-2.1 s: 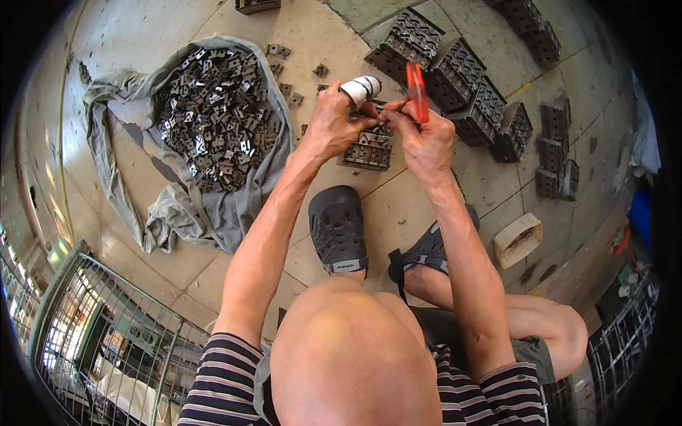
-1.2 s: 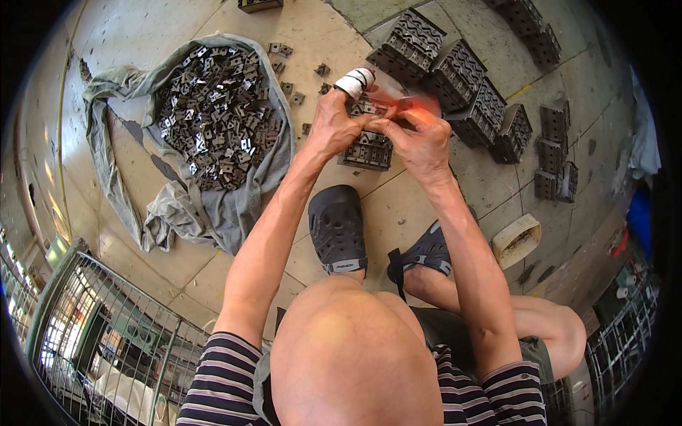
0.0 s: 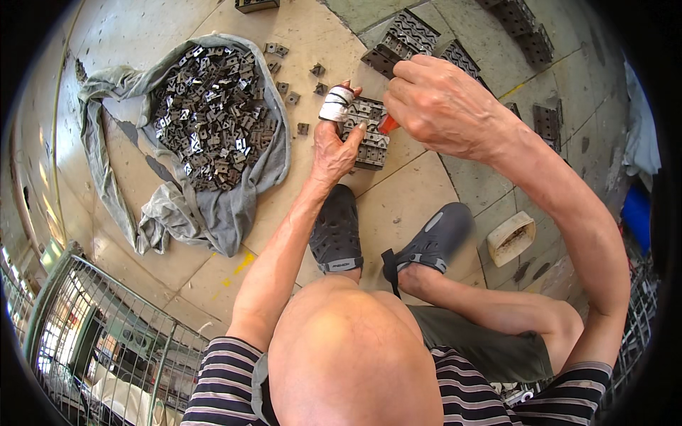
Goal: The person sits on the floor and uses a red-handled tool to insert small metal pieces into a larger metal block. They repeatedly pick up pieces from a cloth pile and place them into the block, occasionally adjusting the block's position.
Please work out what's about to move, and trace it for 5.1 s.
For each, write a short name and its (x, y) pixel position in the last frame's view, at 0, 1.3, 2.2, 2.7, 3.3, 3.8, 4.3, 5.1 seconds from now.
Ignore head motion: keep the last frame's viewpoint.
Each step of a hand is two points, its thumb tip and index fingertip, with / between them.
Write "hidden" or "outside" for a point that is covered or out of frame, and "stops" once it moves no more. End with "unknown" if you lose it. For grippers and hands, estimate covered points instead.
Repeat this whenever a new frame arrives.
red T-handle hex key: (389, 122) (409, 106) (403, 92) (387, 82) (421, 98) (416, 95) (417, 91) (416, 138)
left hand: (364, 125)/(349, 85) (375, 168)/(339, 122) (396, 171)/(343, 116) (394, 160)/(362, 118) (382, 132)/(370, 93) (392, 114)/(393, 73) (401, 114)/(394, 75) (380, 123)/(392, 94)
right hand: (411, 113)/(414, 107) (409, 107)/(407, 102) (407, 97)/(407, 73) (362, 81)/(394, 87) (390, 99)/(390, 83) (392, 102)/(397, 98) (392, 100)/(398, 91) (397, 131)/(397, 121)

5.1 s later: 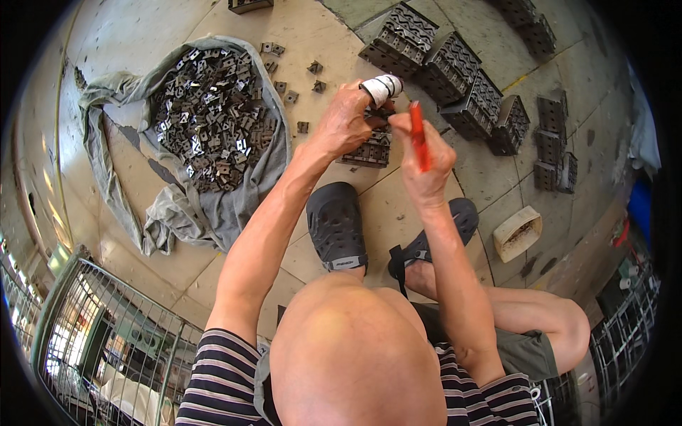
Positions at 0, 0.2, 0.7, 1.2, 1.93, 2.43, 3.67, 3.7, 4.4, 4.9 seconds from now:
red T-handle hex key: (417, 134) (429, 103) (424, 99) (405, 110) (409, 103) (406, 106) (404, 119) (404, 120) (401, 103) (405, 125)
left hand: (381, 119)/(392, 90) (381, 133)/(389, 115) (378, 128)/(386, 96) (381, 111)/(373, 77) (385, 112)/(372, 81) (382, 114)/(369, 83) (389, 122)/(371, 86) (389, 122)/(370, 86) (383, 111)/(365, 72) (378, 167)/(344, 116)
right hand: (398, 127)/(397, 117) (406, 113)/(401, 108) (399, 113)/(395, 109) (391, 121)/(390, 114) (392, 117)/(394, 108) (394, 122)/(393, 109) (419, 115)/(423, 109) (419, 116)/(425, 110) (421, 113)/(416, 103) (407, 148)/(409, 139)

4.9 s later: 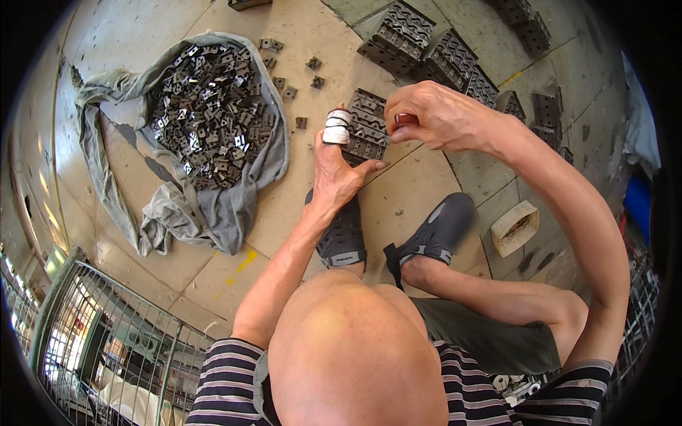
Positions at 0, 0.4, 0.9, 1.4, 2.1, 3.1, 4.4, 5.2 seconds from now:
red T-handle hex key: (404, 119) (399, 114) (400, 97) (402, 95) (415, 155) (446, 112) (396, 81) (413, 85)
small metal clip: (317, 81) (317, 81) (317, 81) (317, 81) hidden (373, 110) (359, 97) hidden
left hand: (376, 162)/(342, 111) (378, 166)/(340, 106) (381, 163)/(338, 107) (383, 162)/(338, 108) (317, 94)/(319, 66) (372, 112)/(374, 81) (368, 103)/(363, 78) (377, 99)/(365, 71)
right hand: (406, 141)/(408, 133) (384, 130)/(401, 131) (380, 103)/(387, 104) (382, 109)/(385, 93) (388, 111)/(401, 124) (439, 99)/(445, 100) (394, 86)/(391, 76) (390, 98)/(387, 90)

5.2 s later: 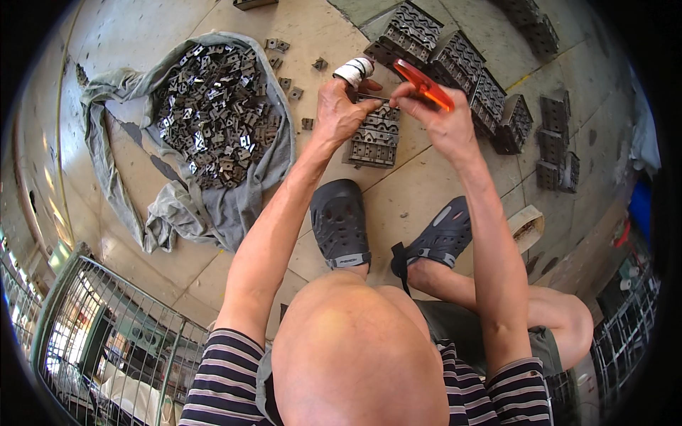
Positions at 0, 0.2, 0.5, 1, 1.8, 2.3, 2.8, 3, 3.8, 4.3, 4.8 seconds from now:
red T-handle hex key: (420, 87) (418, 97) (400, 87) (413, 86) (406, 81) (401, 82) (403, 80) (407, 76) (451, 76) (394, 78) (406, 107)
small metal clip: (320, 64) (320, 64) (320, 64) (320, 64) (320, 64) (320, 64) (320, 64) (320, 64) (320, 64) (323, 69) (358, 116)
left hand: (384, 100)/(372, 73) (380, 104)/(371, 73) (388, 100)/(372, 69) (387, 103)/(374, 68) (376, 112)/(357, 71) (385, 124)/(357, 83) (404, 172)/(357, 107) (405, 175)/(355, 108) (310, 76)/(296, 50) (325, 74)/(314, 57) (343, 119)/(342, 98)
right hand: (397, 100)/(394, 92) (392, 108)/(395, 101) (379, 103)/(379, 99) (386, 105)/(391, 100) (426, 86)/(420, 61) (385, 96)/(400, 94) (386, 85)/(381, 81) (391, 78)/(390, 70) (430, 81)/(418, 68) (363, 82)/(364, 82) (367, 115)/(358, 110)

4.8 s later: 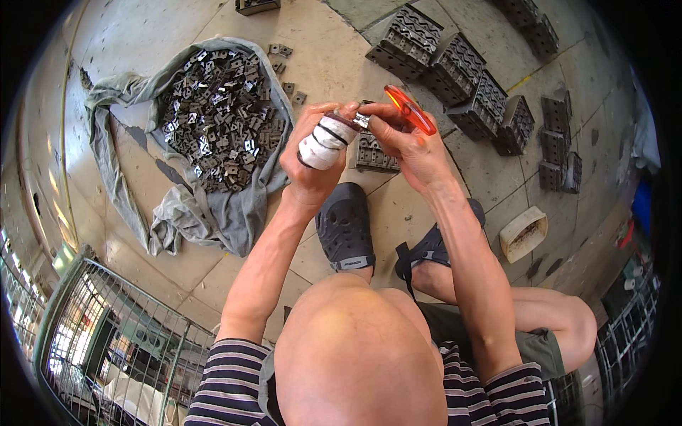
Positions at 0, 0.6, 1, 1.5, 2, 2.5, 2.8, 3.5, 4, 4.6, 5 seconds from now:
red T-handle hex key: (408, 111) (405, 122) (416, 103) (406, 104) (454, 96) (452, 97) (427, 99) (428, 89) (427, 92) (411, 88) (421, 86)
left hand: (346, 123)/(345, 103) (358, 125)/(353, 101) (372, 111)/(364, 86) (383, 116)/(379, 90) (392, 119)/(397, 94) (393, 120)/(395, 97) (392, 117)/(393, 96) (397, 111)/(385, 87) (371, 134)/(342, 105) (384, 172)/(356, 129) (380, 174)/(350, 127)
right hand: (370, 118)/(361, 114) (364, 130)/(367, 117) (409, 113)/(407, 109) (403, 118)/(405, 108) (433, 93)/(430, 97) (426, 99)/(424, 96) (410, 112)/(409, 104) (404, 107)/(405, 106) (453, 93)/(448, 62) (412, 96)/(421, 92) (426, 107)/(419, 65)

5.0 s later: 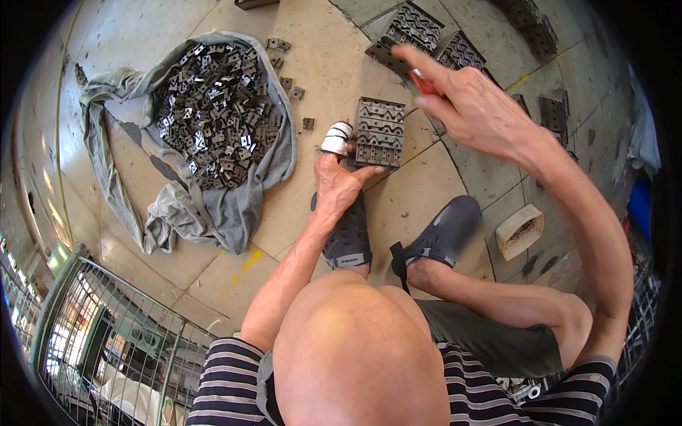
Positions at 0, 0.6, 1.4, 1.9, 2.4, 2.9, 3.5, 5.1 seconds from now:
red T-handle hex key: (422, 83) (415, 108) (406, 100) (411, 109) (429, 90) (422, 79) (390, 71) (412, 82)
left hand: (377, 171)/(348, 123) (378, 169)/(354, 125) (378, 168)/(350, 122) (382, 169)/(355, 128) (362, 114)/(345, 111) (394, 171)/(351, 130) (409, 169)/(353, 118) (385, 104)/(376, 64)
right hand: (426, 103)/(420, 62) (417, 126)/(437, 102) (418, 107)/(421, 107) (425, 104)/(426, 96) (418, 96)/(420, 81) (416, 85)/(414, 71) (397, 79)/(390, 67) (387, 94)/(383, 84)

